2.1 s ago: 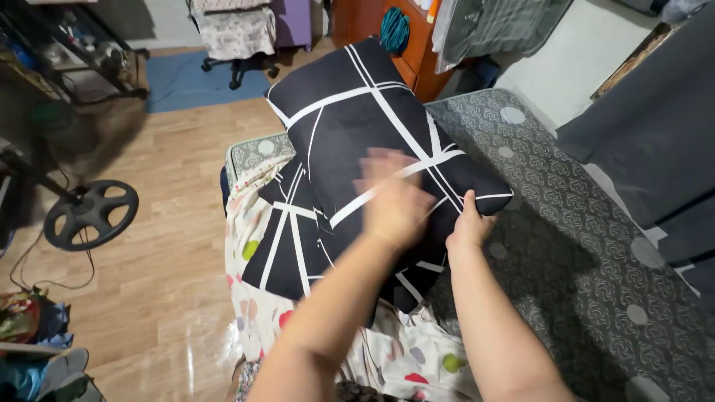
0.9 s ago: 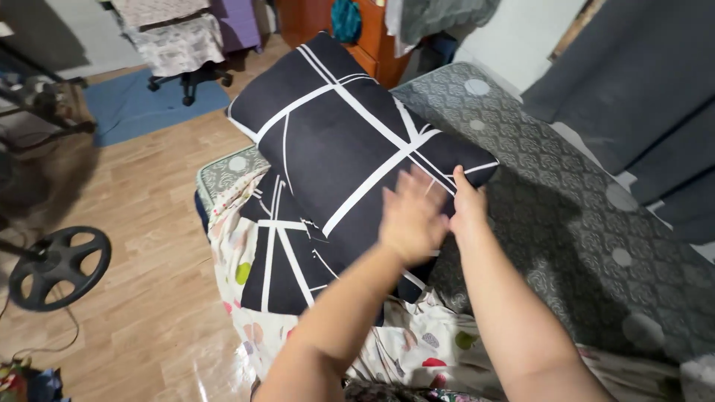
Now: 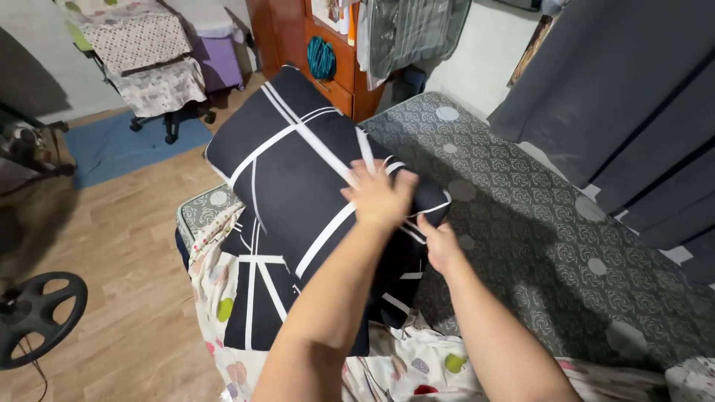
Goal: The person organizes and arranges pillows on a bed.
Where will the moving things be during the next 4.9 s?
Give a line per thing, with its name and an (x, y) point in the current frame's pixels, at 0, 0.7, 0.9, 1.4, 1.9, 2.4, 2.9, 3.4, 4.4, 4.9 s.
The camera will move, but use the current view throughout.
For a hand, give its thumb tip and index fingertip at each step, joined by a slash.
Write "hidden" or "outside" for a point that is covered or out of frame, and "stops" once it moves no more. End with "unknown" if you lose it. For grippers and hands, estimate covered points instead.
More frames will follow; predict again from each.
black pillow with white stripes: (324, 179) (339, 187) (342, 190) (338, 194) (338, 196) (329, 203) (325, 199) (324, 200) (318, 189) (313, 152)
left hand: (421, 177)/(401, 156) (331, 191)/(307, 172) (338, 211)/(324, 189) (344, 186)/(321, 165) (345, 199)/(305, 175) (339, 215)/(299, 192) (337, 219)/(299, 194) (336, 221)/(298, 196) (268, 198)/(268, 215) (379, 261)/(385, 263)
right hand: (423, 212)/(422, 203) (433, 208)/(435, 198) (436, 219)/(438, 210) (435, 225)/(437, 213) (359, 174)/(362, 144) (324, 194)/(329, 174) (322, 195)/(321, 182) (325, 186)/(324, 183) (353, 160)/(357, 152) (371, 199)/(368, 196)

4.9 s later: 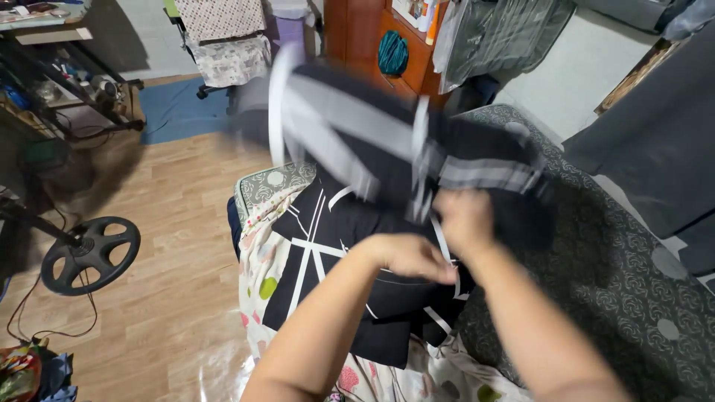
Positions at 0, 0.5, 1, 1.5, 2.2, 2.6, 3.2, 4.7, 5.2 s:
black pillow with white stripes: (391, 151) (392, 210) (384, 208) (397, 214) (384, 212) (384, 211) (376, 207) (367, 205) (367, 213)
left hand: (447, 275)/(449, 278) (307, 211)/(282, 210) (374, 197)/(370, 176) (263, 200)/(255, 196) (346, 192)/(355, 164) (320, 144)/(313, 122) (355, 176)/(371, 155) (392, 252)/(398, 200) (371, 213)/(377, 217)
right hand: (442, 209)/(439, 205) (407, 280)/(408, 276) (412, 186)/(437, 167) (297, 171)/(319, 159) (364, 180)/(387, 159) (365, 180)/(386, 164) (364, 186)/(378, 168) (447, 247)/(476, 235) (446, 234)/(479, 217)

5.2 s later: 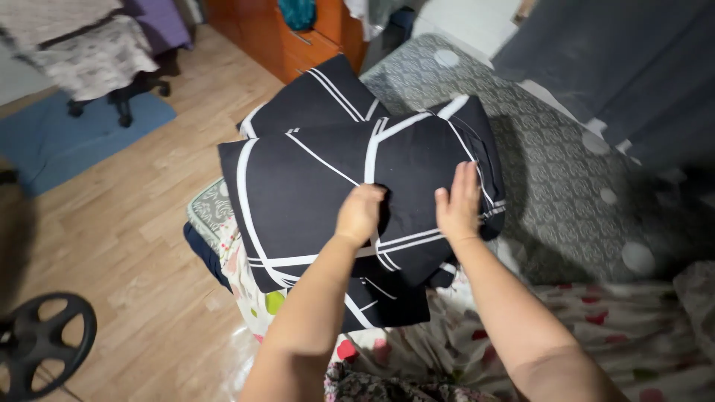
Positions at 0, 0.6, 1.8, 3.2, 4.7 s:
black pillow with white stripes: (363, 195) (388, 200) (371, 195) (386, 203) (305, 250)
left hand: (371, 195)/(376, 196) (395, 213)/(373, 184) (436, 240)/(438, 236) (277, 200)/(243, 188) (357, 209)/(318, 205)
right hand: (444, 188)/(470, 162) (427, 199)/(424, 184) (451, 202)/(451, 180) (335, 229)/(324, 214) (445, 308)/(436, 291)

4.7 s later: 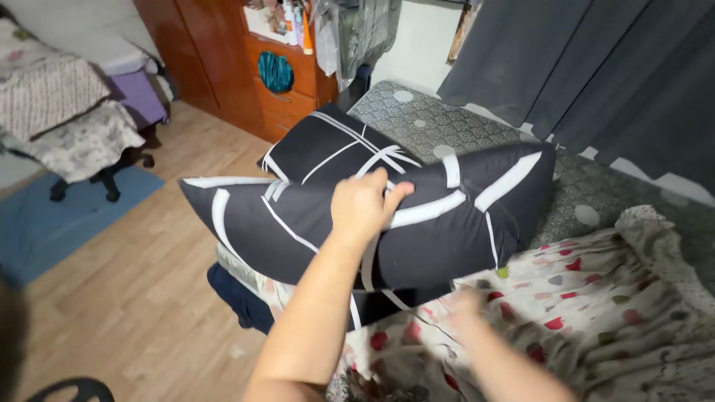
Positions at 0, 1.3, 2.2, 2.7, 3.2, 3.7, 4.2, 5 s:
black pillow with white stripes: (380, 223) (56, 102) outside outside outside outside outside hidden
left hand: (413, 185)/(381, 192) (147, 155)/(127, 140) (45, 67)/(46, 64) (46, 51)/(44, 49) (15, 31)/(12, 29) (6, 79)/outside (66, 51)/(60, 40) (183, 106)/(200, 88)
right hand: (466, 272)/(454, 266) (131, 144)/(111, 145) (70, 93)/(72, 101) (33, 49)/(38, 58) (7, 35)/(8, 42) (51, 61)/(61, 80) (75, 41)/(83, 51) (196, 94)/(215, 101)

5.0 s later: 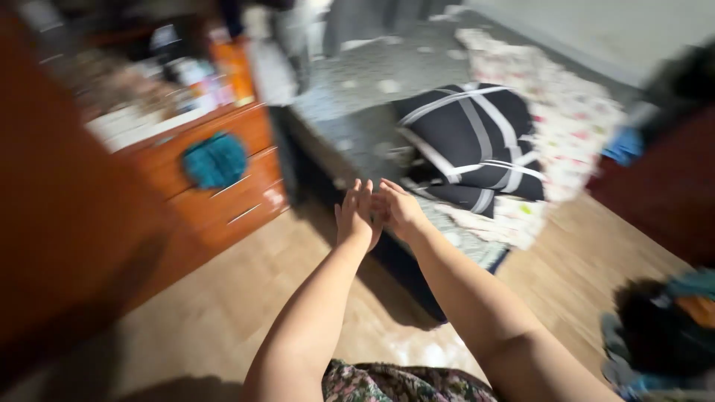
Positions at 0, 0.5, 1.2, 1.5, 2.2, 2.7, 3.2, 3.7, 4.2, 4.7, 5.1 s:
black pillow with white stripes: (469, 134) (469, 134) (446, 131) (446, 135) (463, 147) (444, 136) (446, 138) (446, 138) (442, 147) (445, 137) (447, 135)
left hand: (382, 213)/(368, 181) (453, 169)/(450, 144) (447, 115)/(453, 106) (450, 113)/(449, 112) (481, 90)/(469, 91) (482, 105)/(485, 102) (493, 135)/(492, 117) stops
right hand: (384, 185)/(379, 179) (475, 166)/(473, 166) (465, 103)/(474, 96) (523, 155)/(536, 152) (505, 144)/(516, 164) (512, 121)/(514, 138) (527, 126)/(532, 128) (539, 117)/(560, 115) (524, 144)/(527, 145) (488, 114)/(482, 125) (572, 131)/(593, 139)

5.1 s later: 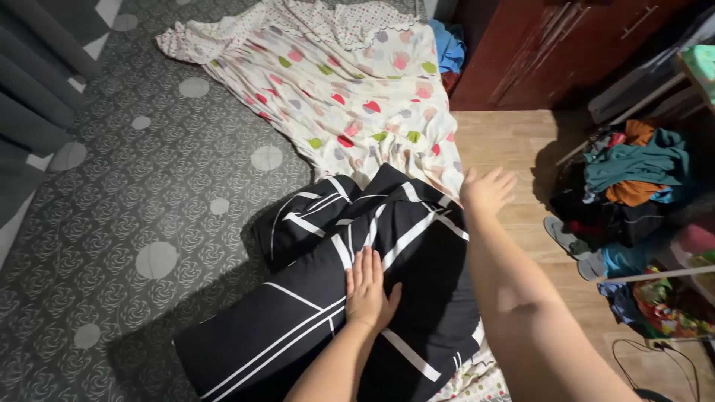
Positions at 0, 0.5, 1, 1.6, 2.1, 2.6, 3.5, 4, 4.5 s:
black pillow with white stripes: (337, 313) (332, 312) (332, 319) (334, 323) (326, 345) (338, 347) (340, 332) (342, 351) (342, 351)
left hand: (399, 285)/(373, 251) (393, 285)/(368, 252) (390, 287)/(367, 255) (388, 291)/(369, 259) (355, 232)/(354, 225) (377, 262)/(368, 244) (358, 222)/(359, 237) (152, 339)/(126, 335) (146, 362)/(137, 350)
right hand: (470, 168)/(502, 166) (443, 169)/(439, 171) (407, 170)/(403, 159) (420, 208)/(415, 199) (412, 308)/(412, 290) outside (491, 259)/(510, 245) (269, 360)/(267, 355) outside

